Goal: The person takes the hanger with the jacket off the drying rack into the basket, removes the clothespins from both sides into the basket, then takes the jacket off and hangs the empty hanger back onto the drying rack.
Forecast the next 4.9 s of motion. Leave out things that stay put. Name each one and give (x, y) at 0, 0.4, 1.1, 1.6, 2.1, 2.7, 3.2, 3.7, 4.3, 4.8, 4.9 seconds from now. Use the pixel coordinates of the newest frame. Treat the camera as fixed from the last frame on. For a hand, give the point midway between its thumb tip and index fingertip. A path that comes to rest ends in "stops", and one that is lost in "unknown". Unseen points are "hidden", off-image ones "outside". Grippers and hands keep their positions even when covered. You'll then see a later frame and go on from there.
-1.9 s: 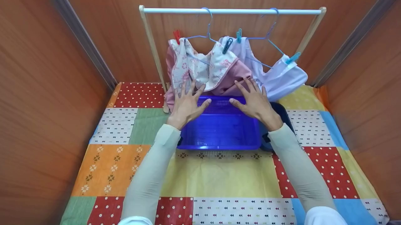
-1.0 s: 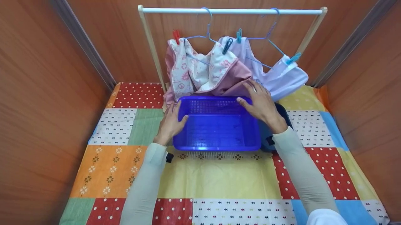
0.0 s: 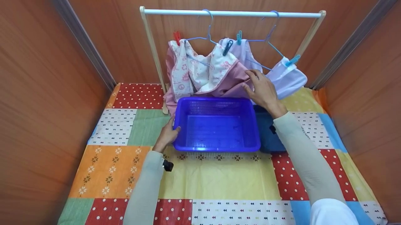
pink jacket with floral lining: (207, 73) (207, 73) (207, 73) (207, 73) (207, 73) (207, 73) (207, 73) (207, 72) (206, 67) stops
blue wire hanger: (209, 39) (209, 39) (209, 39) (209, 39) (209, 39) (209, 39) (209, 39) (211, 35) (213, 26) (213, 21) (213, 20)
dark teal clothespin: (227, 47) (227, 47) (227, 47) (227, 47) (228, 47) (228, 49) (228, 48) (229, 45) (234, 37) (235, 30) (236, 30)
red clothespin: (177, 38) (177, 38) (177, 38) (177, 38) (177, 38) (177, 38) (177, 38) (177, 34) (177, 23) (175, 21) (174, 21)
right hand: (241, 78) (241, 72) (236, 60) (231, 56) (228, 56) (227, 59) (228, 57) (229, 54) (233, 47) (235, 41) (236, 41)

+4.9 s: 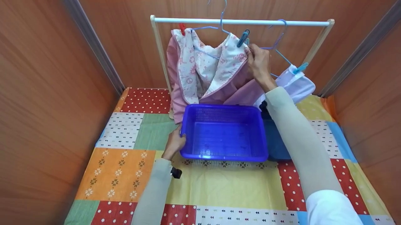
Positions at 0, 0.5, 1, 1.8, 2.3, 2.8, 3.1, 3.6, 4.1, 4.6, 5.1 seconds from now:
pink jacket with floral lining: (213, 71) (213, 72) (214, 78) (216, 90) (217, 94) (217, 99) (217, 101) (218, 104) (218, 105) stops
blue wire hanger: (221, 29) (223, 33) (227, 44) (233, 70) (235, 79) (234, 92) (233, 98) (230, 106) (229, 112) stops
dark teal clothespin: (243, 38) (246, 43) (253, 54) (258, 77) (260, 86) (258, 97) (255, 102) (253, 109) (251, 113) stops
red clothespin: (182, 29) (181, 31) (182, 39) (184, 66) (187, 75) (186, 92) (186, 101) (186, 111) (187, 119) stops
left hand: (181, 128) (181, 128) (181, 127) (180, 129) (181, 130) (180, 131) (180, 132) (180, 133) (179, 134) (180, 135) (170, 129)
right hand: (243, 48) (245, 53) (252, 64) (257, 87) (258, 95) (257, 105) (255, 110) (252, 116) (251, 119) stops

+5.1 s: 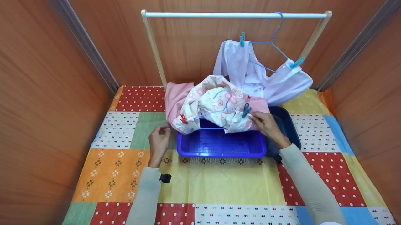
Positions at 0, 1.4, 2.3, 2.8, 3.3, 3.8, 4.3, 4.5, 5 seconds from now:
dark teal clothespin: (246, 111) (246, 111) (247, 111) (247, 111) (246, 112) (247, 113) (252, 113) (257, 111) (269, 112)
left hand: (167, 127) (183, 122) (188, 121) stops
right hand: (247, 118) (247, 119) (247, 117) (250, 109) (245, 108) (244, 110) (252, 110) (256, 108) (267, 108)

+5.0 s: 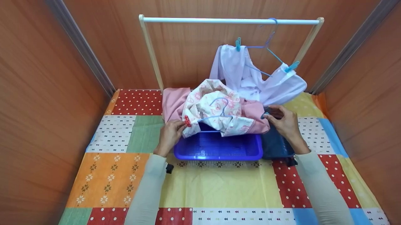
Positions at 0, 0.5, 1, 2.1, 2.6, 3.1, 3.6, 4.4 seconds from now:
dark teal clothespin: (265, 115) (275, 117) (281, 122) (274, 136) (267, 140) stops
right hand: (263, 112) (270, 115) (274, 119) (271, 134) (270, 136) (275, 135) (274, 136) (262, 140)

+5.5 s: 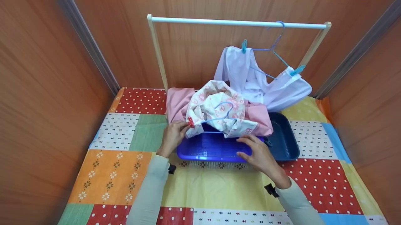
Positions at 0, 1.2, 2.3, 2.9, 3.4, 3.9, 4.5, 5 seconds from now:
red clothespin: (191, 122) (191, 122) (191, 122) (191, 119) (191, 121) (190, 122) (193, 124) (200, 127)
right hand: (234, 147) (201, 137) (188, 121) (186, 120) (188, 123) (187, 122) (188, 125) (195, 129)

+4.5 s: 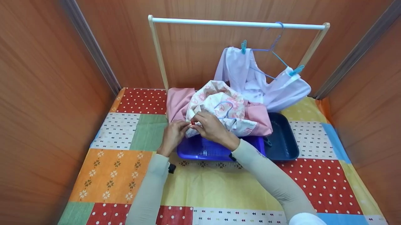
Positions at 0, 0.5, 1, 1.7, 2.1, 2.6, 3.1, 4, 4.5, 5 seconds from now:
red clothespin: (193, 124) (200, 127) (210, 128) (226, 128) (240, 127) (252, 127) (266, 127) (283, 130) (285, 129) (284, 125)
right hand: (188, 125) (195, 129) (204, 129) (222, 129) (235, 128) (250, 126) (262, 125) (279, 129) (279, 128) (278, 124)

